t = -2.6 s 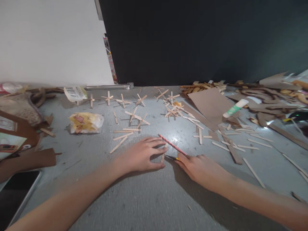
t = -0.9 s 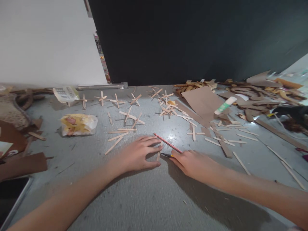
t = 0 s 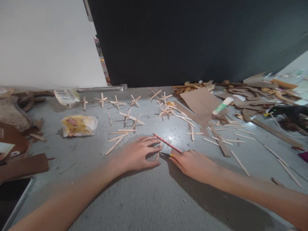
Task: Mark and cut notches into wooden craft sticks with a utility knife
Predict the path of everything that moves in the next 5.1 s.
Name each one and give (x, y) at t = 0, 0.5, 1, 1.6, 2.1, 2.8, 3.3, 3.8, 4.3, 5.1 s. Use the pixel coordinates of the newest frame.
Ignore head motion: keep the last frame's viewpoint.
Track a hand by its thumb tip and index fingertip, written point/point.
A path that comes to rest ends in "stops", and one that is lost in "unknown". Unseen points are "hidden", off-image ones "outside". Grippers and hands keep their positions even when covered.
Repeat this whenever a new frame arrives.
yellow and black utility knife: (171, 156) (170, 156) (171, 158) (170, 157) (168, 158) (168, 156) (166, 154) stops
left hand: (160, 164)/(164, 149) (160, 164)/(163, 149) (159, 164)/(163, 150) (159, 163)/(165, 149) (161, 166)/(162, 149) (162, 166)/(162, 148) (160, 164)/(162, 142) (157, 164)/(160, 145) (159, 165)/(160, 145) unknown
right hand: (171, 158)/(173, 158) (172, 159)/(174, 160) (175, 161)/(174, 160) (175, 161)/(174, 161) (173, 160)/(172, 161) (170, 158)/(173, 163) (166, 157)/(171, 161) (165, 156)/(170, 158) (165, 159)/(167, 163) (163, 157)/(167, 161)

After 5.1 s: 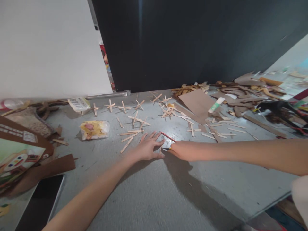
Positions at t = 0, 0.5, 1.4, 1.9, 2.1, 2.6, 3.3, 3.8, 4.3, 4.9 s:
yellow and black utility knife: (170, 150) (170, 150) (171, 150) (168, 147) (168, 147) (169, 148) (169, 149) (169, 149) (169, 149) (178, 150)

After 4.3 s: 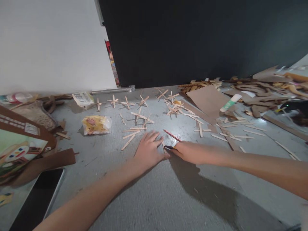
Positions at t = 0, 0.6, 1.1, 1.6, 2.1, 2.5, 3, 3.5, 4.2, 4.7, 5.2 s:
yellow and black utility knife: (173, 149) (183, 151) (177, 146) (178, 140) (173, 139) (176, 134) (177, 133) (175, 136) (175, 138) (175, 135) (175, 146)
short wooden craft stick: (163, 148) (163, 148) (163, 146) (163, 144) (163, 144) (163, 141) (165, 139) (159, 137) (162, 143) stops
left hand: (171, 157)/(164, 140) (171, 158)/(165, 142) (172, 157)/(164, 140) (166, 153)/(163, 136) (165, 152)/(165, 135) (167, 148)/(162, 130) (166, 144)/(167, 131) (156, 134)/(155, 133) (159, 143)/(161, 140) (167, 149)/(163, 142) (163, 149)/(165, 140)
right hand: (171, 151)/(172, 154) (168, 148)/(184, 153) (171, 149)/(182, 155) (168, 145)/(174, 147) (159, 144)/(165, 145) (164, 135)/(166, 136) (164, 135)/(168, 138) (163, 140)/(169, 143) (166, 141)/(176, 145) (173, 137)/(176, 142) (175, 146)/(176, 146)

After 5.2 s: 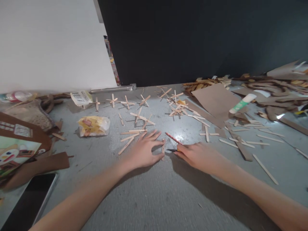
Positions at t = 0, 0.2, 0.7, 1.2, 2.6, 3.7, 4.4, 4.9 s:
yellow and black utility knife: (177, 151) (175, 150) (174, 150) (174, 151) (174, 151) (174, 151) (178, 147) (180, 140)
short wooden craft stick: (163, 148) (163, 148) (163, 149) (163, 149) (163, 150) (162, 149) (161, 142) (155, 143)
left hand: (164, 155)/(166, 144) (164, 155)/(166, 144) (164, 156)/(166, 144) (165, 155)/(166, 144) (164, 156)/(166, 144) (164, 154)/(167, 144) (163, 149)/(159, 145) (149, 147)/(146, 153)
right hand: (177, 152)/(179, 151) (175, 152)/(178, 150) (174, 152)/(177, 151) (173, 154)/(176, 151) (174, 153)/(176, 151) (175, 153)/(175, 151) (177, 149)/(176, 145) (178, 141)/(182, 141)

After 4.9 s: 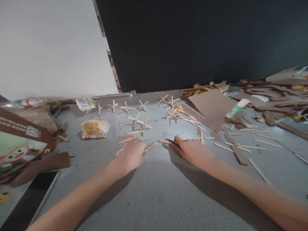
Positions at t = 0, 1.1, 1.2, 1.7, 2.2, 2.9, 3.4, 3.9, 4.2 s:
yellow and black utility knife: (176, 144) (178, 139) (178, 140) (178, 140) (173, 150) (166, 155) (167, 155) (172, 165) (173, 168)
short wooden craft stick: (151, 146) (162, 145) (161, 145) (162, 146) (150, 149) (150, 140) stops
left hand: (145, 150)/(142, 155) (160, 151)/(160, 150) (158, 149)/(159, 149) (158, 148)/(157, 147) (163, 151)/(163, 157) (154, 148)/(155, 156) (154, 150)/(155, 158) stops
right hand: (173, 144)/(178, 144) (165, 136)/(170, 143) (164, 137)/(171, 144) (164, 137)/(169, 144) (160, 146)/(167, 156) (163, 155)/(165, 161) (164, 155)/(167, 161) (161, 156)/(165, 163) (158, 155)/(162, 161)

